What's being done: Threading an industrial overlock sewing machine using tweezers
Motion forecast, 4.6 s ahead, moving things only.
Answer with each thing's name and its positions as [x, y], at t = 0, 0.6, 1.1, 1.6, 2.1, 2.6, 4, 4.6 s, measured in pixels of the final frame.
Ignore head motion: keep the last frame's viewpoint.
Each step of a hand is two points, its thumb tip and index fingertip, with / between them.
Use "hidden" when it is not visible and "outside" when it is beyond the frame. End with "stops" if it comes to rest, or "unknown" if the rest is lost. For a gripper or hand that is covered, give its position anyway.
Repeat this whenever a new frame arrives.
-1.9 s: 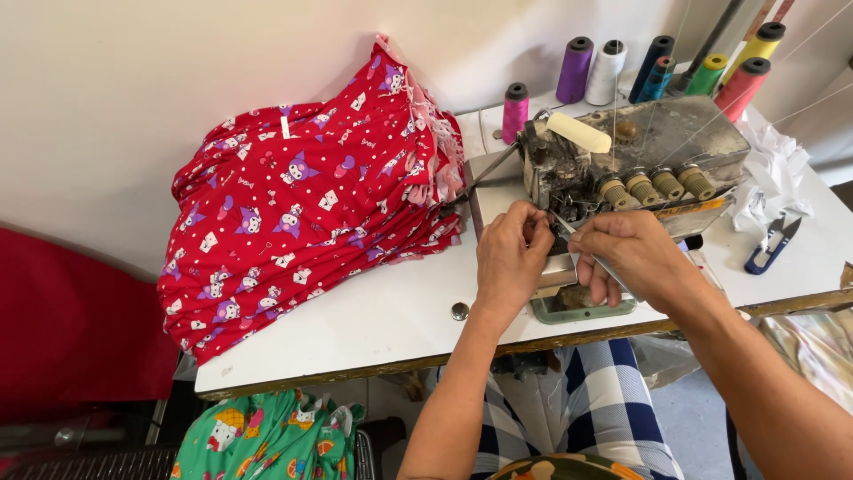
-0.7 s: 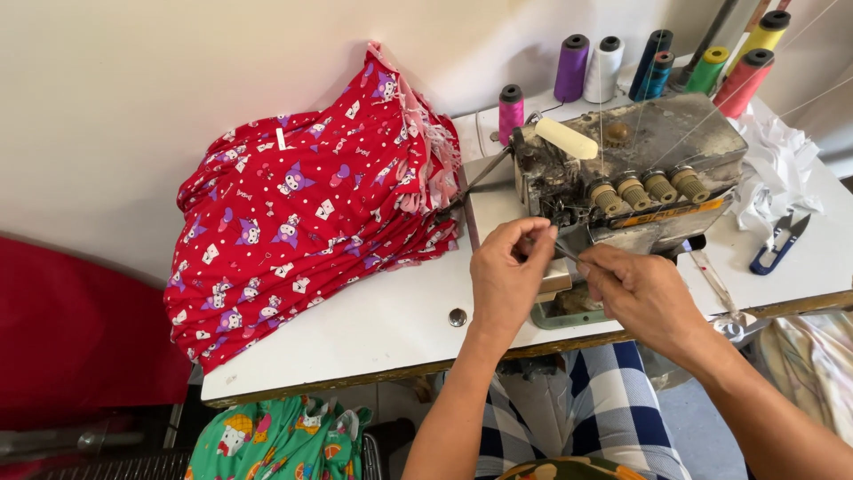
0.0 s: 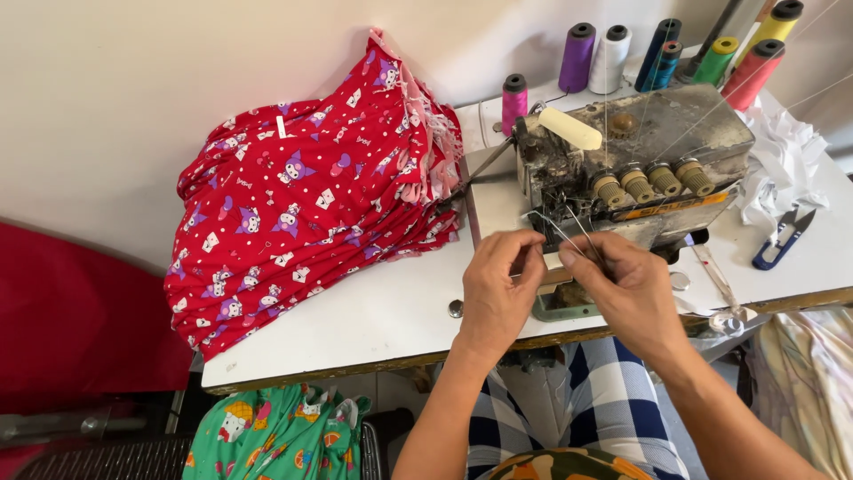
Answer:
metal tweezers: [581, 236] [573, 231] [573, 295] [744, 222] [747, 245] [752, 279] stops
white sewing thread: [548, 240] [546, 239] [563, 224] [566, 212] [568, 220] [550, 225] [565, 339] [535, 354]
left hand: [535, 251]/[542, 241] [532, 261]/[544, 243] [558, 226]/[564, 211] [556, 226]/[564, 212] [552, 232]/[565, 226] [538, 237]/[553, 232] [574, 422]/[580, 430] [540, 425]/[526, 411]
right hand: [564, 259]/[561, 250] [564, 250]/[554, 241] [588, 296]/[575, 282] [749, 236]/[774, 220] [666, 207]/[689, 178] [627, 187]/[642, 164] [633, 181]/[638, 165] [624, 183]/[632, 169]

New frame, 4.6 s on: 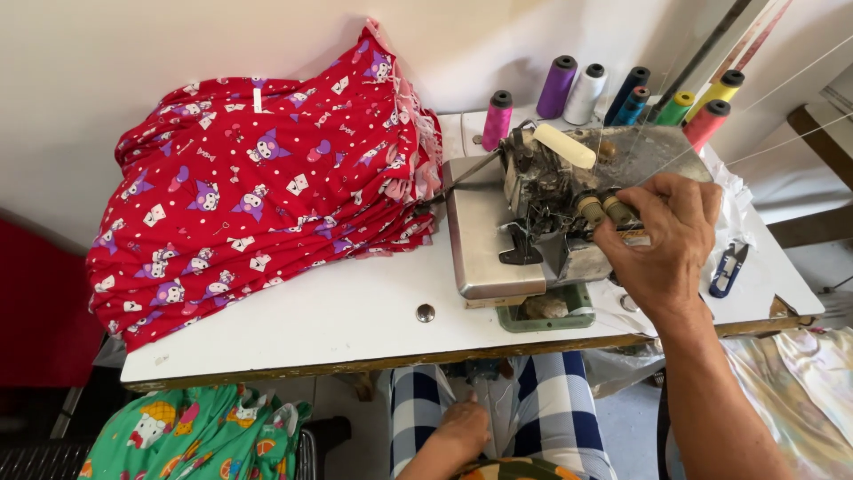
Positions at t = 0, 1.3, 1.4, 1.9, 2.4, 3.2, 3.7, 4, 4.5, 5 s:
white sewing thread: [490, 367] [536, 343] [532, 351] [513, 344] [529, 243] [537, 274] [539, 264] [537, 281] [546, 280] [557, 291]
left hand: [490, 438]/[477, 424] [546, 373]/[545, 382] [538, 389]/[531, 408] [547, 405]/[518, 400] [526, 254]/[527, 251] [526, 284]/[536, 286] [523, 271]/[538, 278] [515, 283]/[528, 291] [525, 294]/[539, 298] [541, 300]/[551, 296]
right hand: [609, 208]/[620, 195] [618, 208]/[624, 197] [618, 207]/[623, 196] [613, 209]/[620, 196] [612, 209]/[623, 197] [617, 210]/[623, 196] [613, 209]/[619, 196] [611, 206]/[618, 196] [614, 207]/[621, 194] [661, 232]/[681, 225]

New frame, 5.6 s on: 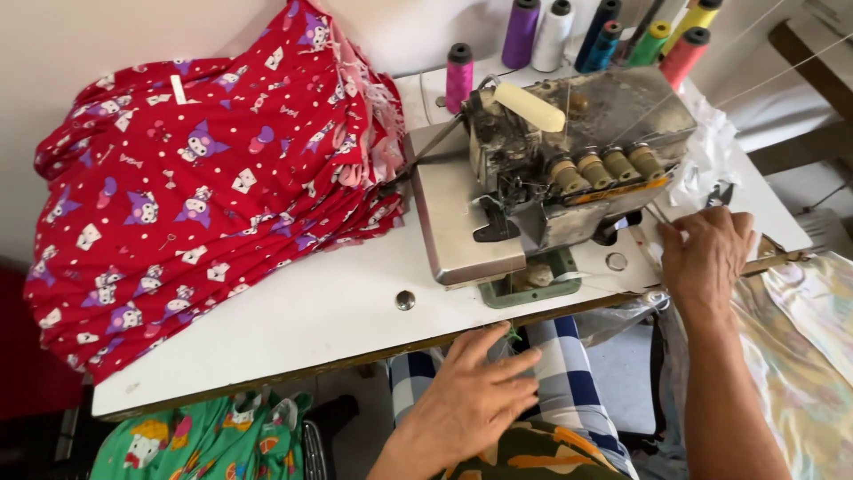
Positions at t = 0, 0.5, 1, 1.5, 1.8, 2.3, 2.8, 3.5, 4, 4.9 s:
metal tweezers: hidden [751, 225] [540, 262] [507, 226] [516, 225] [509, 223] [510, 216] stops
white sewing thread: [509, 333] [482, 358] [482, 276] [482, 210] [488, 216] [486, 213] [491, 212] stops
left hand: [535, 406]/[544, 386] outside [474, 324]/[467, 308] [477, 215]/[473, 214] [479, 217]/[476, 219] [478, 215]/[476, 212] [487, 213]/[482, 213] [488, 212]/[483, 211] [488, 211]/[483, 209] [490, 212]/[490, 215]
right hand: [660, 223]/[674, 225] [742, 234]/[756, 233] [556, 296]/[540, 280] [518, 250]/[504, 256] [524, 251]/[510, 256] [521, 248]/[508, 254] [516, 243]/[501, 253] [520, 237]/[505, 250] [520, 234]/[505, 244] [523, 228]/[507, 241]

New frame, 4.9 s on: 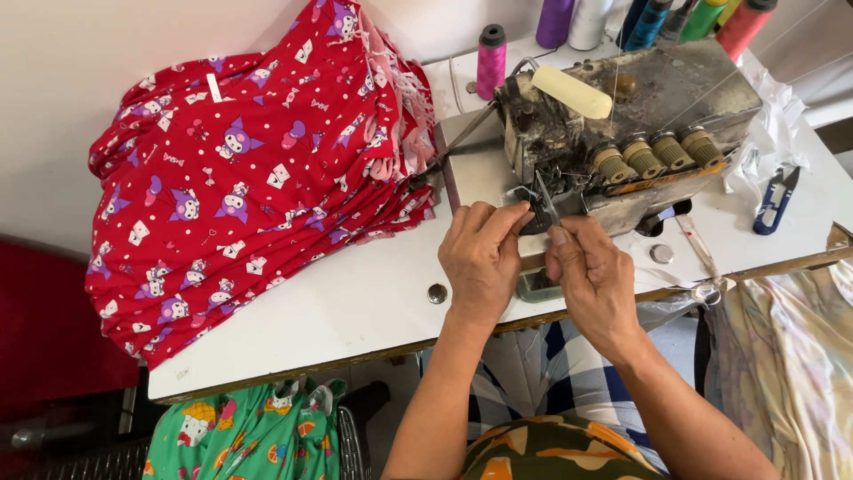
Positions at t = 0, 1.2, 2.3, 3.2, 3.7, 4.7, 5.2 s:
left hand: [527, 210]/[526, 212] [514, 211]/[519, 217] [507, 218]/[521, 223] [511, 217]/[519, 223] [510, 218]/[519, 219] [505, 210]/[524, 199] [499, 217]/[521, 208]

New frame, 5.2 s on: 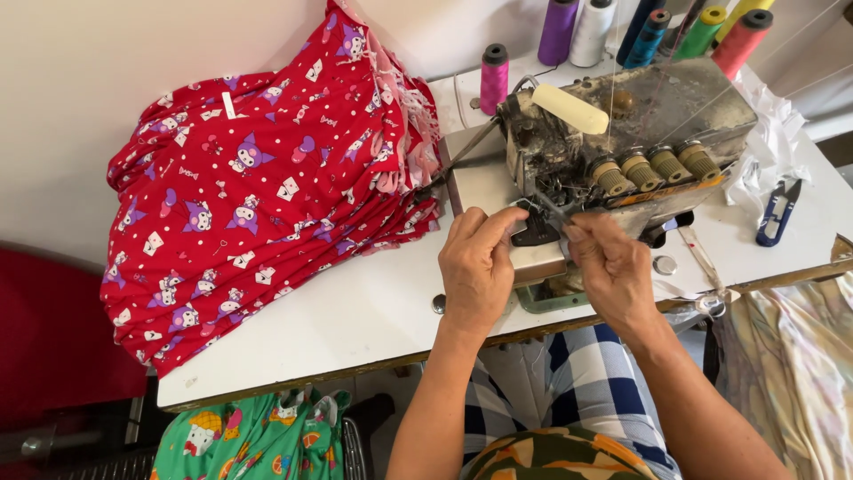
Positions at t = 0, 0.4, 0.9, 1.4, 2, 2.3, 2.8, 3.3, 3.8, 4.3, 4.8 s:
metal tweezers: [554, 213] [554, 218] [555, 215] [550, 215] [558, 220] [559, 214] [560, 229] [612, 283] [819, 239] [655, 224] [629, 210]
white sewing thread: [526, 211] [528, 210] [524, 219] [524, 227] [532, 240] [530, 250] [528, 253] [544, 310] [560, 265] [555, 268] [546, 269]
left hand: [503, 226]/[524, 217] [504, 225]/[525, 213] [495, 232]/[517, 223] [492, 241]/[519, 230] [494, 260]/[527, 250] [493, 267]/[527, 257] [489, 273]/[527, 261] [504, 314]/[540, 313] [538, 277]/[559, 274] [535, 278]/[554, 276] [531, 281]/[547, 281]
right hand: [570, 230]/[561, 238] [574, 232]/[566, 241] [569, 230]/[559, 236] [568, 233]/[559, 239] [580, 240]/[569, 240] [580, 232]/[567, 237] [582, 253]/[572, 249] [612, 299]/[614, 275] [766, 204]/[761, 201] [643, 210]/[666, 177] [625, 193]/[650, 163]

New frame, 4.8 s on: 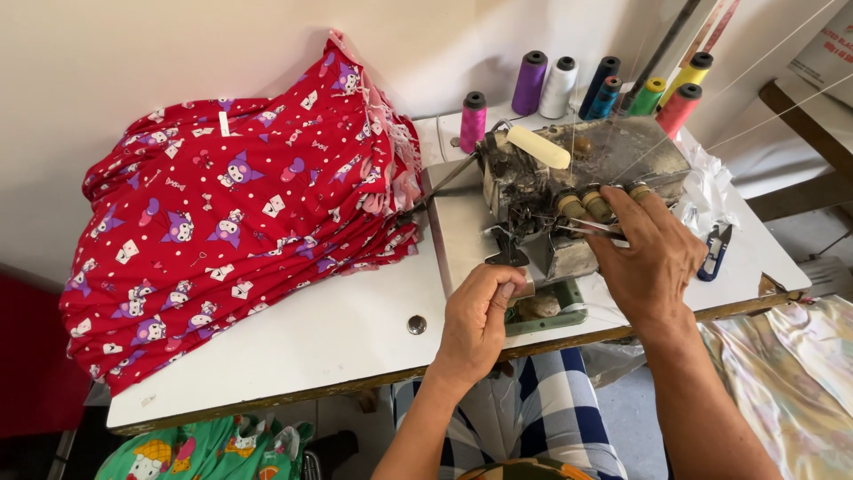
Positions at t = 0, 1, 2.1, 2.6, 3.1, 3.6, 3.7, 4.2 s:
metal tweezers: [592, 229] [598, 226] [599, 225] [709, 233] [787, 239] [823, 258] [828, 260] [808, 251]
white sewing thread: [522, 273] [524, 273] [513, 369] hidden hidden hidden hidden hidden
left hand: [509, 284]/[523, 285] [512, 282]/[526, 283] [505, 384]/[512, 379] [529, 380]/[560, 378] [578, 332]/[578, 333] [611, 342]/[618, 358] [601, 341]/[616, 355] [597, 326]/[621, 337]
right hand: [589, 215]/[608, 189] [596, 208]/[599, 195] [590, 202]/[599, 191] [687, 257]/[725, 248] [787, 271]/[787, 245] [780, 248]/[793, 253] [791, 254]/[803, 261] [791, 256]/[795, 255]

